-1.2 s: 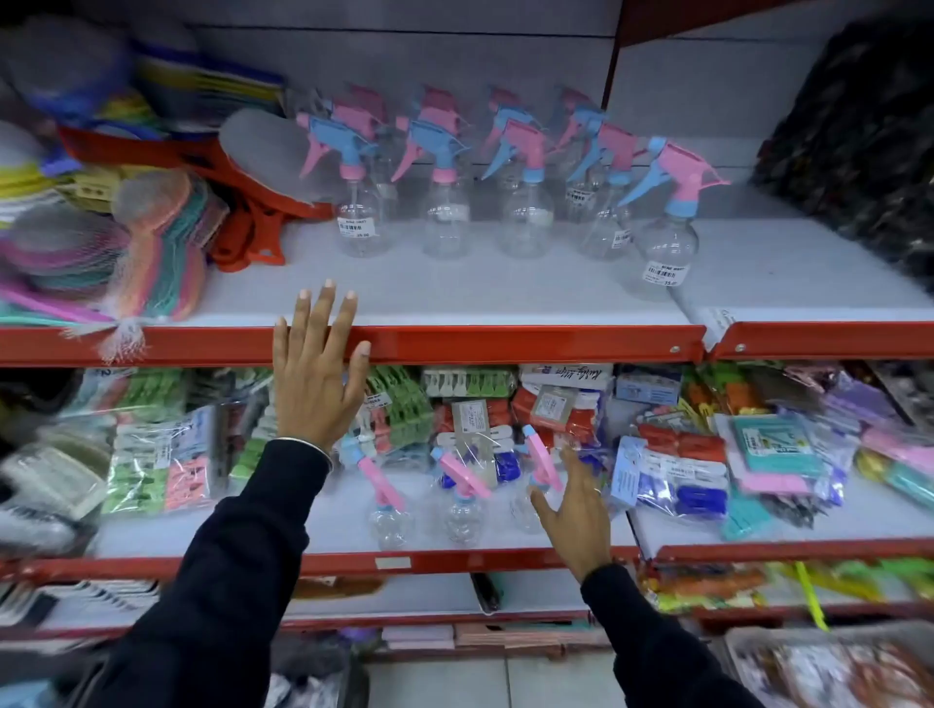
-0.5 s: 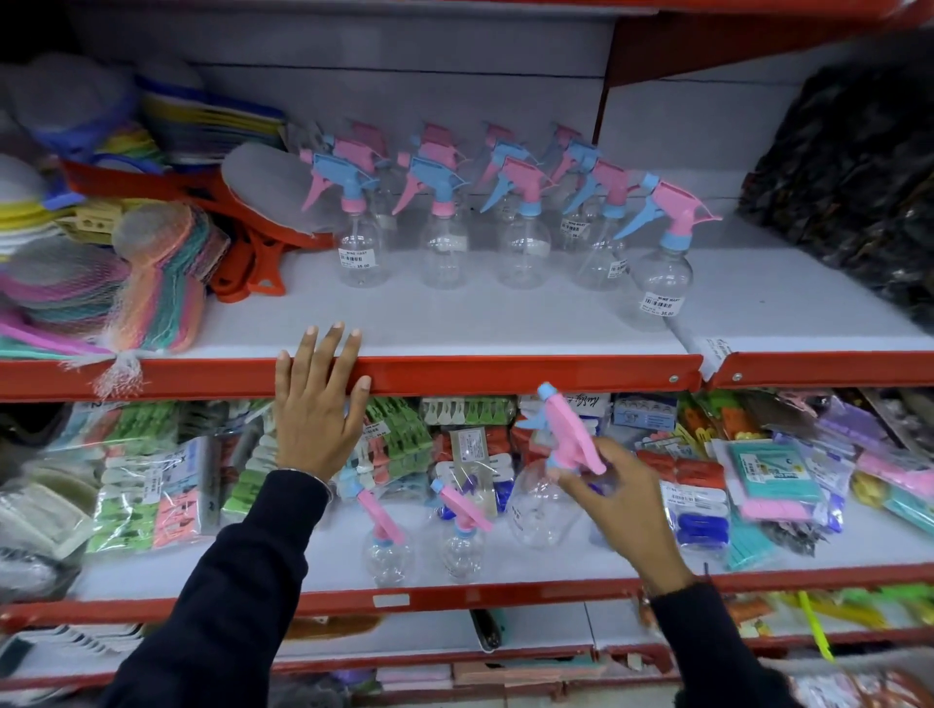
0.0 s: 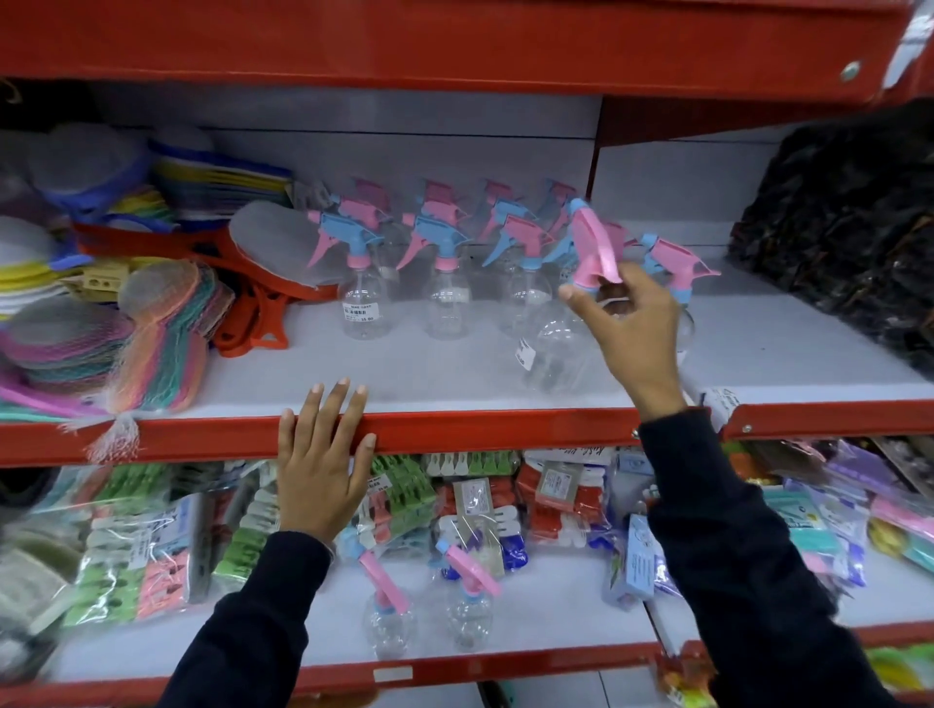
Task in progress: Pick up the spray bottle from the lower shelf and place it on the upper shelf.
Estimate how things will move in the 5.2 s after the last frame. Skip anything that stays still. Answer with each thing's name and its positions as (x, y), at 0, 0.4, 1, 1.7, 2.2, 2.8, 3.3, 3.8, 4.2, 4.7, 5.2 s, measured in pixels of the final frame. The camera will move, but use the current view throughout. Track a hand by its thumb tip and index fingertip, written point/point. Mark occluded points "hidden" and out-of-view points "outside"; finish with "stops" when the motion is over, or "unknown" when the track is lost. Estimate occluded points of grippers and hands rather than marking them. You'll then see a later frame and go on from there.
clear spray bottle with pink and blue trigger: (572, 314) (535, 320) stops
clear spray bottle with pink and blue trigger: (471, 601) (471, 601) (471, 601) (471, 601) (478, 467) (434, 323) (432, 319) stops
clear spray bottle with pink and blue trigger: (388, 610) (388, 610) (388, 610) (388, 610) (388, 610) (388, 610) (388, 610) (388, 610) (388, 605) (359, 509) (331, 307)
left hand: (366, 431)/(357, 388) (367, 429)/(356, 386) (362, 428)/(353, 384) (323, 432)/(319, 386) (322, 433)/(319, 389) (322, 431)/(319, 386) (323, 430)/(318, 382) (285, 424)/(280, 381) (248, 424)/(243, 380) stops
right hand: (565, 285)/(584, 273) (529, 298)/(544, 288) (554, 337)/(568, 316) (466, 600)/(472, 576) (477, 451)/(495, 420) (424, 300)/(444, 286) (427, 301)/(453, 282) (404, 445)/(410, 425) (366, 622)/(384, 592) (335, 506)/(358, 473) (310, 281)/(340, 267)

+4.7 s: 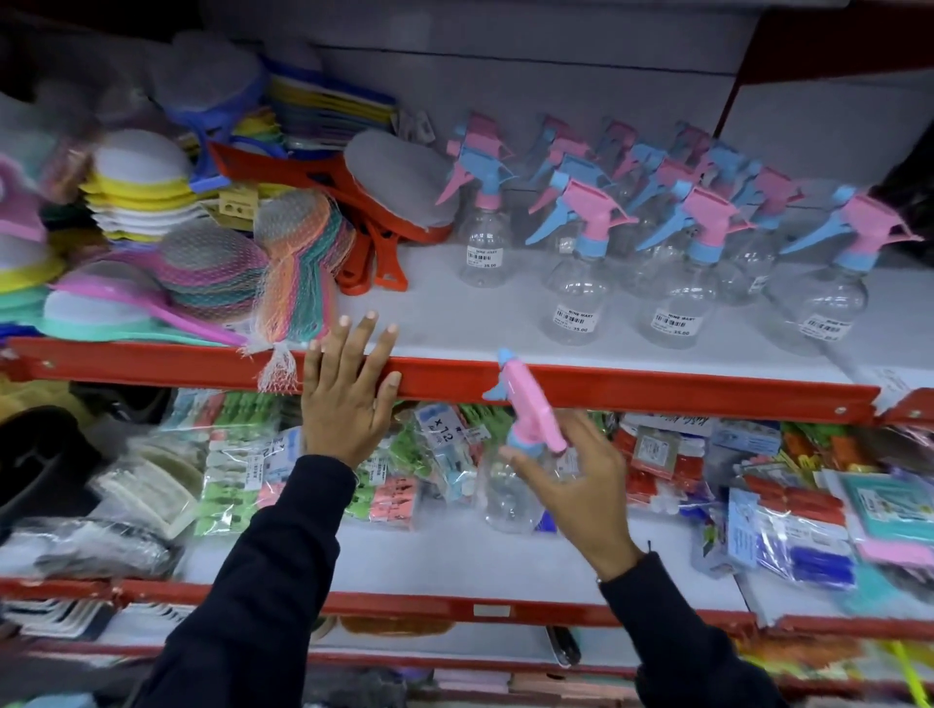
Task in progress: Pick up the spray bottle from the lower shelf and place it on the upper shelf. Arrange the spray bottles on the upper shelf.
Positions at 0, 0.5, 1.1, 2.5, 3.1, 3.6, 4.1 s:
clear spray bottle with pink and blue trigger: (690, 276) (690, 276) (690, 276) (690, 276) (690, 276) (701, 281) (710, 280)
clear spray bottle with pink and blue trigger: (518, 458) (492, 247) (476, 263) (479, 270) stops
left hand: (392, 364)/(385, 319) (391, 362)/(385, 318) (390, 361)/(385, 320) (563, 306)/(550, 263) (620, 300)/(604, 257) (699, 328)/(680, 276) (847, 334)/(813, 280)
right hand: (502, 453)/(523, 423) (482, 218)/(509, 204) (475, 241)/(502, 224) (644, 267)/(614, 266) (747, 276)/(701, 278) (798, 262)/(732, 304) (903, 280)/(907, 277)

